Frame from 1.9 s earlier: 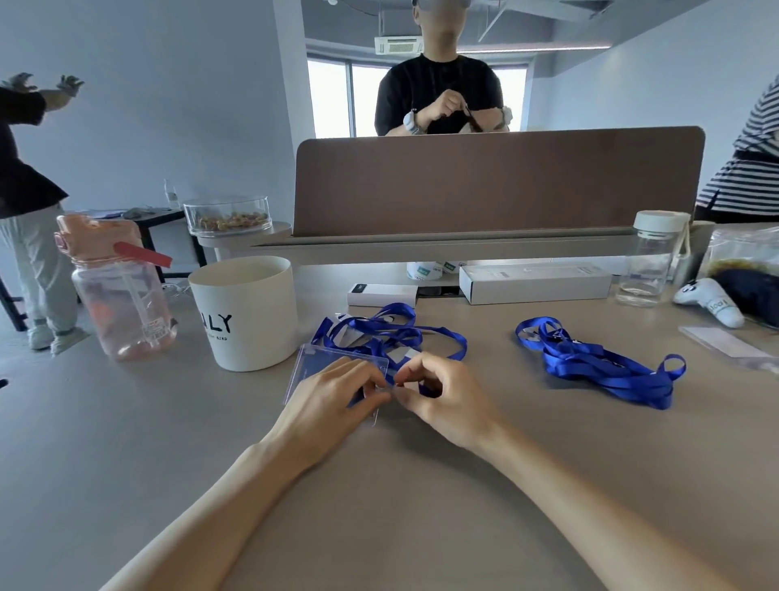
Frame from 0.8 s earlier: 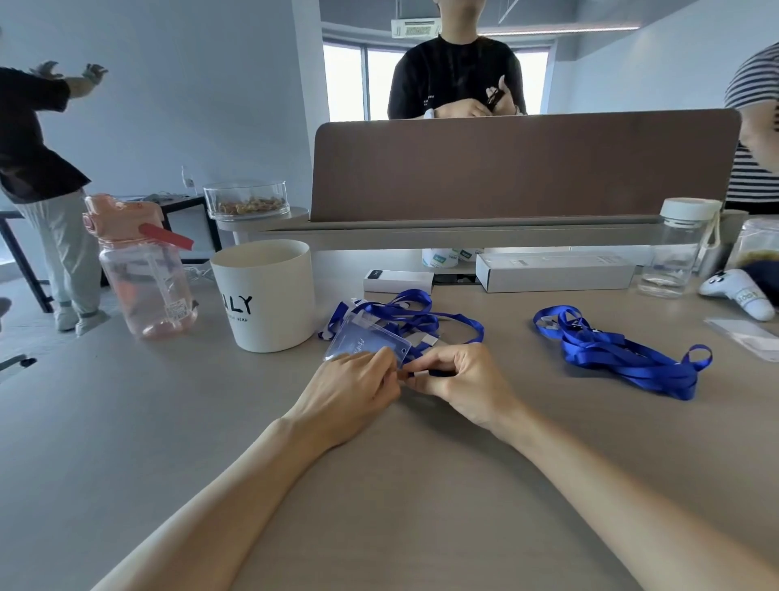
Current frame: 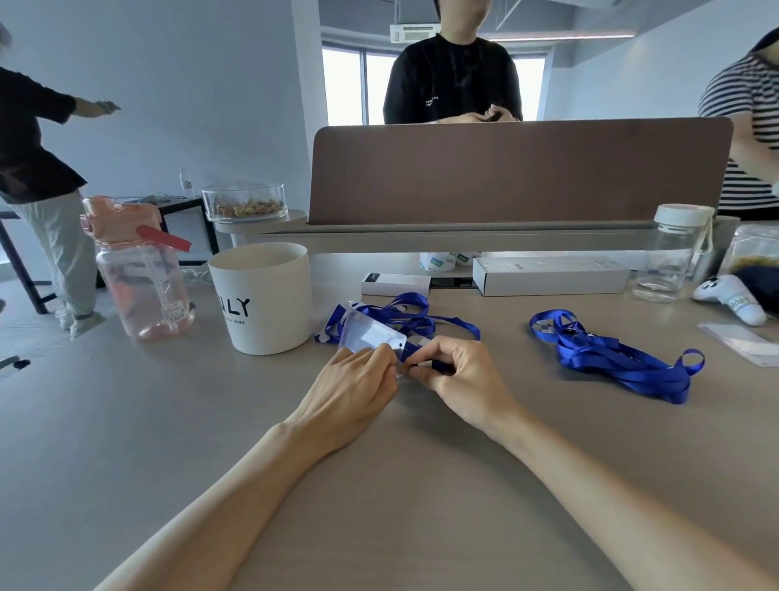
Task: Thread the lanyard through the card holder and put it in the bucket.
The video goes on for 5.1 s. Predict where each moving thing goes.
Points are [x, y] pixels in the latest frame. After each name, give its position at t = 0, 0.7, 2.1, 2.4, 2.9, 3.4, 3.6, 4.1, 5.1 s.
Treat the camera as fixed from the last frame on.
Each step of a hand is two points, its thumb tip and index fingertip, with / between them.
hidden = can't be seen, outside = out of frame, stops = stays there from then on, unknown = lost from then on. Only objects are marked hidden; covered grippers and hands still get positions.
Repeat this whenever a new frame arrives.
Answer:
clear card holder with dark blue card: [370, 339] [379, 353] [291, 391] stops
blue lanyard with black buckle: [414, 350] [413, 347] [438, 344] [436, 343] [424, 325] [387, 327] [370, 327] [365, 350] [393, 403]
clear card holder with white card: hidden hidden hidden hidden [408, 362] [401, 366] [403, 365] [395, 371] [381, 398]
tangled blue lanyard with white clips: [408, 317] [408, 317] [408, 317] [408, 317] [408, 317] [410, 328] [399, 329] [388, 329] [404, 334]
left hand: [387, 364]/[379, 375] [385, 378]/[407, 333] [430, 360]/[432, 334] [430, 358]/[419, 357] [353, 330]/[368, 328] [291, 289]/[330, 286] [271, 295]/[312, 290] [272, 298]/[307, 299] [334, 313]/[369, 320]
right hand: [411, 369]/[406, 366] [422, 380]/[406, 379] [484, 309]/[481, 312] [486, 307]/[488, 310] [526, 309]/[527, 311] [500, 323]/[502, 325] [493, 325]/[492, 327] [481, 322]/[475, 338] [470, 319]/[464, 337]

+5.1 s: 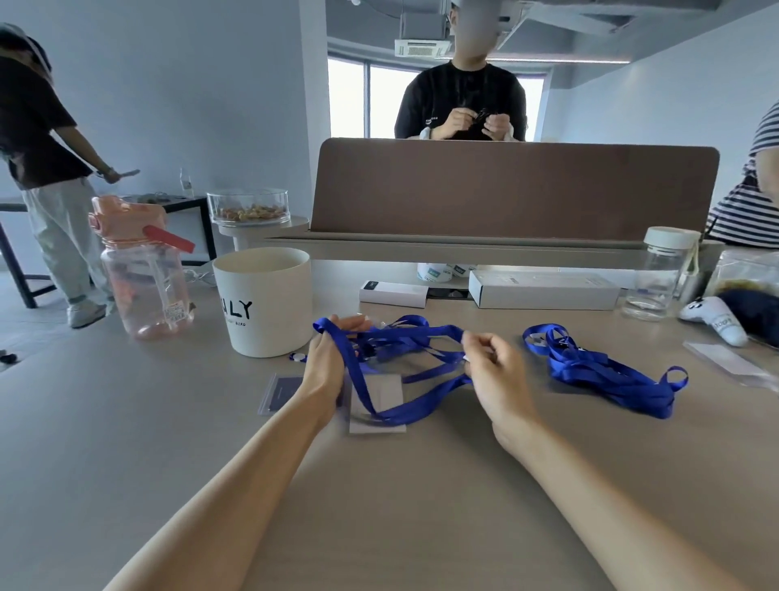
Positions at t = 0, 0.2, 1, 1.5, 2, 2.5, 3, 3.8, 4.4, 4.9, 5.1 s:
blue lanyard with black buckle: [389, 408] [400, 397] [386, 374] [398, 399] [403, 397] [420, 399] [429, 405] [423, 409] [425, 407] [431, 406] [434, 400]
clear card holder with white card: [377, 403] [370, 425] [375, 439] [384, 433] [386, 434] [402, 414] [433, 396] [446, 373] [444, 367] [445, 367] [443, 354]
left hand: [335, 319]/[368, 327] [334, 322]/[367, 329] [386, 328]/[414, 338] [382, 342]/[393, 342] [378, 366]/[401, 352] [390, 340]/[403, 344] [389, 347]/[406, 351] [395, 359]/[413, 352] [393, 368]/[417, 340] [392, 356]/[414, 348] [399, 340]/[410, 342]
right hand: [467, 330]/[461, 346] [484, 328]/[478, 337] [406, 373]/[406, 391] [445, 339]/[448, 340] [426, 342]/[418, 346] [453, 315]/[444, 312] [455, 320]/[449, 324] [465, 309]/[460, 309] [440, 329]/[443, 312] [469, 321]/[459, 313] [474, 317]/[469, 315]

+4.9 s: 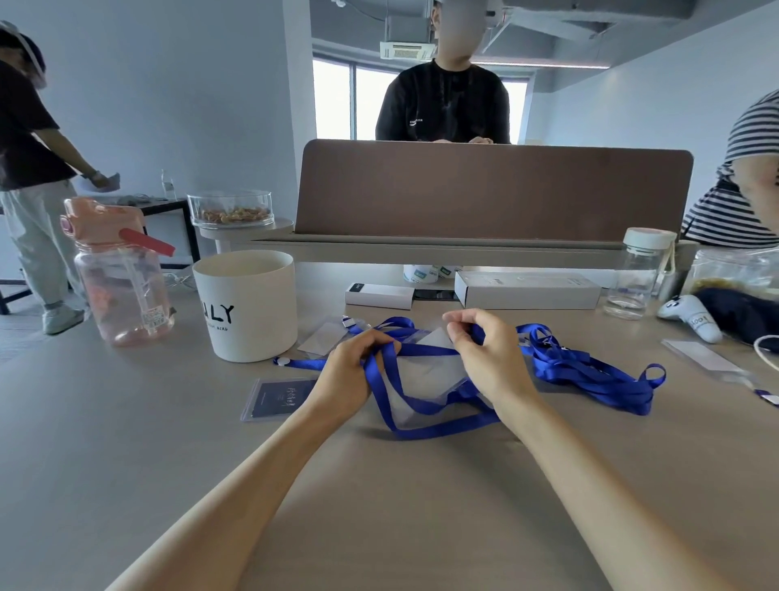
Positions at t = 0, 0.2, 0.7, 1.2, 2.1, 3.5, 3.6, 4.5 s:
blue lanyard with black buckle: [416, 408] [420, 403] [424, 401] [427, 408] [411, 392] [415, 400] [417, 400] [435, 367]
clear card holder with white card: [428, 369] [426, 356] [428, 331] [419, 351] stops
tangled blue lanyard with white clips: [398, 338] [398, 338] [397, 345] [387, 337] [379, 335] [388, 339] stops
left hand: [377, 358]/[399, 350] [383, 342]/[395, 344] [367, 330]/[382, 344] [395, 345]/[380, 323] [319, 343]/[343, 322] [397, 398]/[418, 371] [408, 399]/[416, 371] [428, 378]/[425, 350]
right hand: [453, 322]/[443, 315] [458, 319]/[453, 316] [479, 312]/[480, 306] [448, 316]/[442, 316] [461, 325]/[449, 322] [431, 387]/[434, 379] [434, 373]/[444, 375] [458, 340]/[441, 341]

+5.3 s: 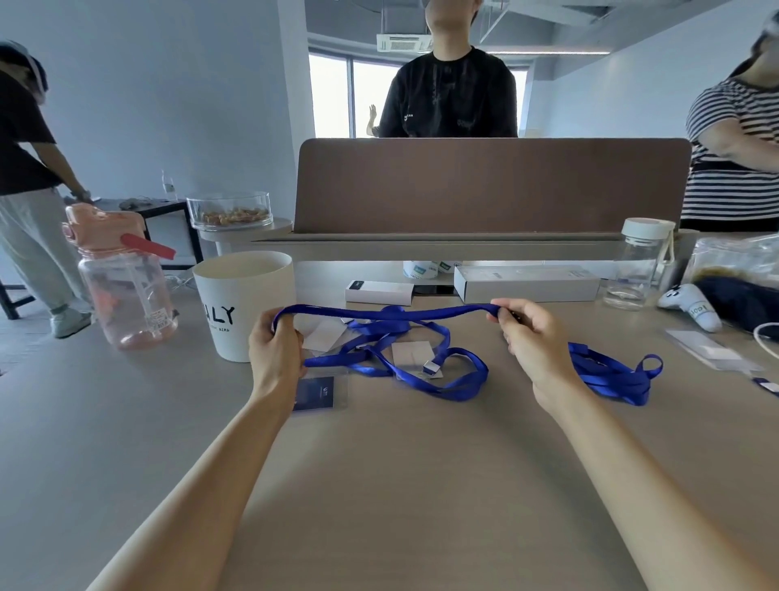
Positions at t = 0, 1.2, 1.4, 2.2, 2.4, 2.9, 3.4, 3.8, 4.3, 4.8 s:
blue lanyard with black buckle: [389, 314] [421, 402] [354, 393] [360, 396] [359, 395] [358, 395] [464, 393] [408, 361] [333, 264] [216, 283]
left hand: [287, 323]/[300, 317] [394, 387]/[402, 349] [460, 394]/[466, 372] [489, 402]/[503, 401] [498, 412]/[504, 401] [486, 411]/[500, 400] [446, 387]/[448, 386] [392, 296]/[411, 309] [294, 206]/[320, 202] [220, 219]/[220, 210]
right hand: [504, 311]/[490, 304] [542, 378]/[531, 377] [584, 386]/[569, 385] [537, 412]/[536, 413] [534, 418]/[546, 421] [536, 424]/[550, 425] [593, 389]/[601, 398] [518, 362]/[529, 348] [354, 301]/[356, 318] [270, 258]/[254, 237]

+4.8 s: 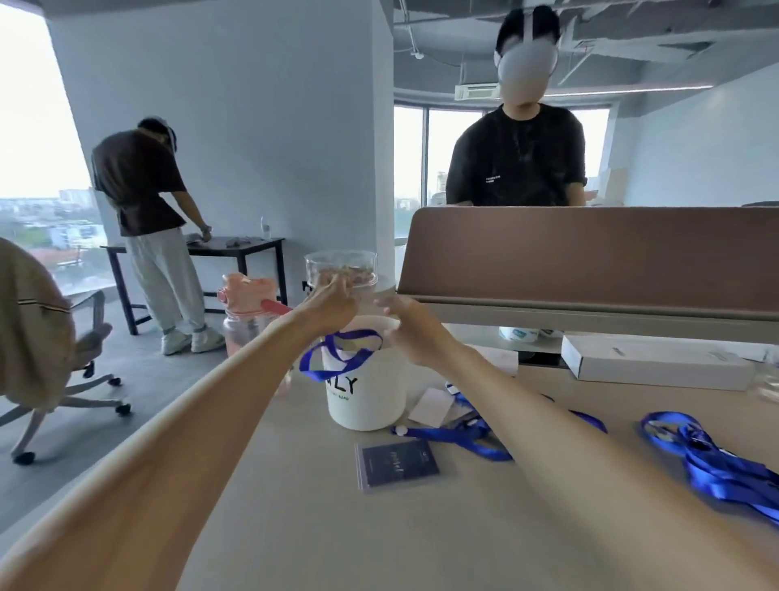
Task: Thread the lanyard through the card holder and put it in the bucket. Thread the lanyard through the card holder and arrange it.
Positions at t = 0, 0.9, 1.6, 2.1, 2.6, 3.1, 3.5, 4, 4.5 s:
bundle of blue lanyards: [718, 465] [718, 465] [759, 477] outside outside outside outside outside outside
blue lanyard with black buckle: hidden hidden hidden [715, 456] [761, 492] [640, 461] [525, 494] [578, 579] [619, 584]
left hand: [351, 292]/[347, 280] [579, 423]/[576, 423] [674, 466]/[676, 442] [702, 459]/[706, 462] [731, 462]/[756, 468] [466, 434]/[484, 433] [434, 430]/[434, 435] [507, 461]/[519, 476] [544, 498]/[542, 489]
right hand: [392, 330]/[376, 307] [643, 443]/[615, 423] outside outside/[750, 444] outside outside [597, 480]/[606, 490] [681, 545]/[617, 492] [686, 518]/[641, 504]

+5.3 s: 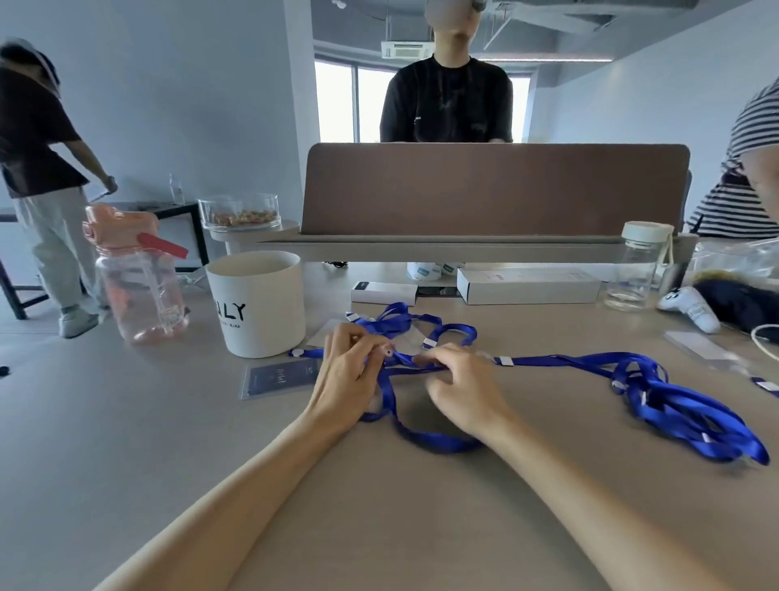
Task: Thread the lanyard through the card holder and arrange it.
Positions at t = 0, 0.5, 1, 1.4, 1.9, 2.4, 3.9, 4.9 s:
clear card holder with dark blue card: [281, 377] [281, 377] [281, 377] [281, 377] [329, 388] [340, 405] [348, 388] [354, 434]
blue lanyard with black buckle: [414, 414] [404, 406] [412, 405] [426, 412] [436, 417] [437, 420] [443, 417] [465, 419]
left hand: [379, 346]/[393, 346] [366, 347]/[384, 347] [374, 358]/[372, 354] [336, 359]/[336, 337] [366, 392]/[342, 365] [364, 439]/[360, 358] [375, 364]/[370, 328] [390, 385]/[398, 375]
right hand: [430, 380]/[408, 360] [398, 359]/[388, 359] [394, 361]/[397, 334] [412, 358]/[406, 363] [408, 360]/[404, 369] [405, 364]/[403, 377] [407, 356]/[405, 361] [399, 371]/[402, 369]

